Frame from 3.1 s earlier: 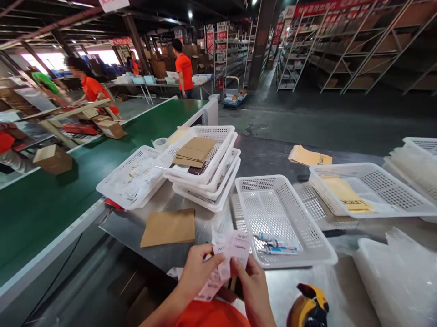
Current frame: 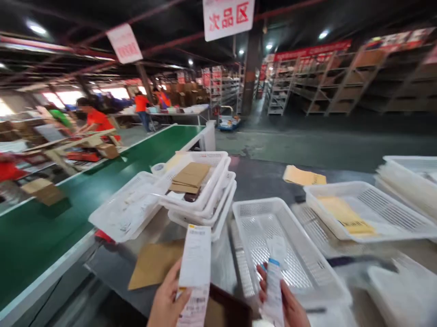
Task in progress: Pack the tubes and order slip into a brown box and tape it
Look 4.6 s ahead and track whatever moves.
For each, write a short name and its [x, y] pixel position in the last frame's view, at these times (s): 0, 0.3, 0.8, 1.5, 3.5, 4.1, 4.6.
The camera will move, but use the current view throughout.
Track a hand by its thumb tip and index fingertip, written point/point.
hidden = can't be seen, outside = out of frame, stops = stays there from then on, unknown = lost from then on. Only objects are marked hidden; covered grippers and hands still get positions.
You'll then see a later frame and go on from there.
long white shipping label: [195, 277] [194, 285] [196, 281] [200, 282] [203, 278] [202, 290] [202, 291]
white and blue tube: [274, 282] [273, 300] [260, 305] [257, 305] [264, 291] [266, 299] [261, 301]
left hand: [192, 285]/[187, 260] [193, 289]/[183, 262] [195, 290]/[183, 261] [200, 288]/[189, 261] [199, 291]/[195, 267] [203, 292]/[192, 267] [203, 287]/[193, 262]
right hand: [278, 281]/[267, 269] [281, 283]/[270, 272] [281, 287]/[269, 280] [272, 291]/[265, 277] [276, 295]/[259, 285] [282, 304]/[269, 284] [271, 296]/[261, 287]

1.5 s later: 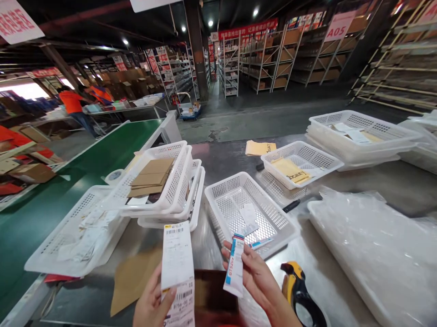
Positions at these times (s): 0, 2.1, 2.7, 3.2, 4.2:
long white shipping label: [178, 274] [180, 269] [181, 281] [180, 282] [172, 284]
white and blue tube: [235, 265] [234, 254] [239, 257] [234, 261] [236, 263]
right hand: [239, 251]/[234, 241] [243, 252]/[232, 250] [246, 258]/[237, 247] [238, 256]/[232, 251] [233, 261]/[235, 255]

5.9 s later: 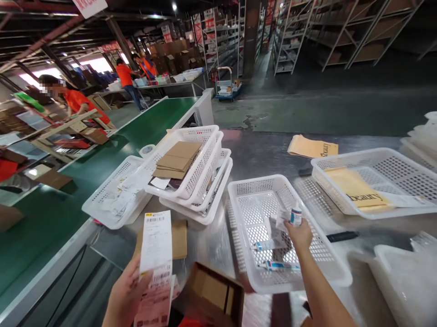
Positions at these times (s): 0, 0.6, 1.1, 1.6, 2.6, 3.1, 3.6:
long white shipping label: [155, 268] [142, 265] [149, 262] [165, 260] [291, 203] [256, 227] [256, 227]
white and blue tube: hidden [189, 288] [186, 292] [184, 316] stops
left hand: [153, 265]/[148, 252] [131, 277]/[127, 258] [132, 276]/[134, 257] [152, 282]/[157, 262] [182, 283]/[183, 267] [186, 291]/[192, 267] [196, 297]/[195, 263]

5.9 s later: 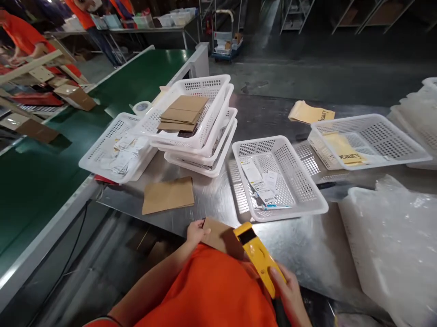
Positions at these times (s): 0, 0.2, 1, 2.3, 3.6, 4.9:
small brown cardboard box: [222, 238] [212, 239] [213, 234] [215, 232] hidden [225, 238]
yellow tape dispenser: [259, 258] [224, 238] [222, 241] [224, 241] [234, 246] [268, 264]
left hand: [209, 232]/[209, 222] [209, 230]/[209, 225] [213, 222]/[212, 228] [204, 224]/[206, 226] unknown
right hand: [269, 268]/[264, 269] [240, 239]/[237, 249] [237, 239]/[240, 250] [240, 239]/[250, 251] [251, 244]/[258, 257] [272, 264]/[280, 276]

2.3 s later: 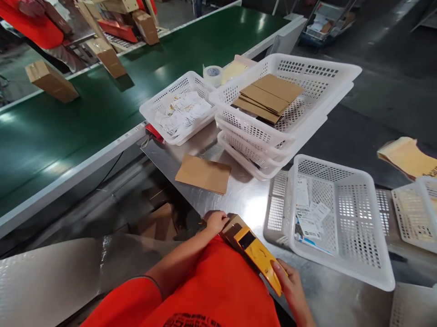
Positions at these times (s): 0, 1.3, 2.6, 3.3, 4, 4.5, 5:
small brown cardboard box: [234, 231] hidden [244, 244] [241, 243] [254, 252] [229, 219] [226, 224]
yellow tape dispenser: [258, 256] [266, 266] [286, 298] [290, 302] outside [257, 250] [239, 236]
right hand: [272, 261]/[275, 277] [282, 274]/[281, 288] [298, 306]/[298, 319] [298, 304]/[300, 317] outside [266, 253]/[269, 264] [245, 235]/[248, 246]

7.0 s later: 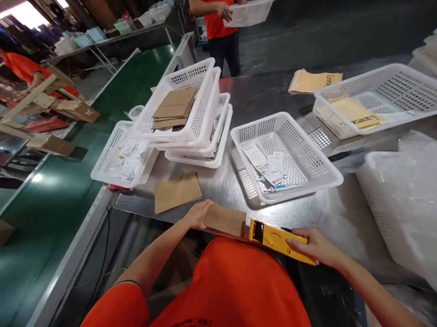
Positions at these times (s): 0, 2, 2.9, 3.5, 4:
small brown cardboard box: [225, 221] [226, 218] [230, 223] [257, 245] [283, 284]
yellow tape dispenser: [281, 242] [283, 256] [283, 255] hidden hidden
left hand: [206, 228]/[213, 204] [234, 241]/[246, 214] [242, 248]/[251, 217] [266, 287]/[288, 254] [276, 319]/[302, 267]
right hand: [285, 240]/[297, 248] [289, 258]/[297, 269] [283, 246]/[289, 259] unknown

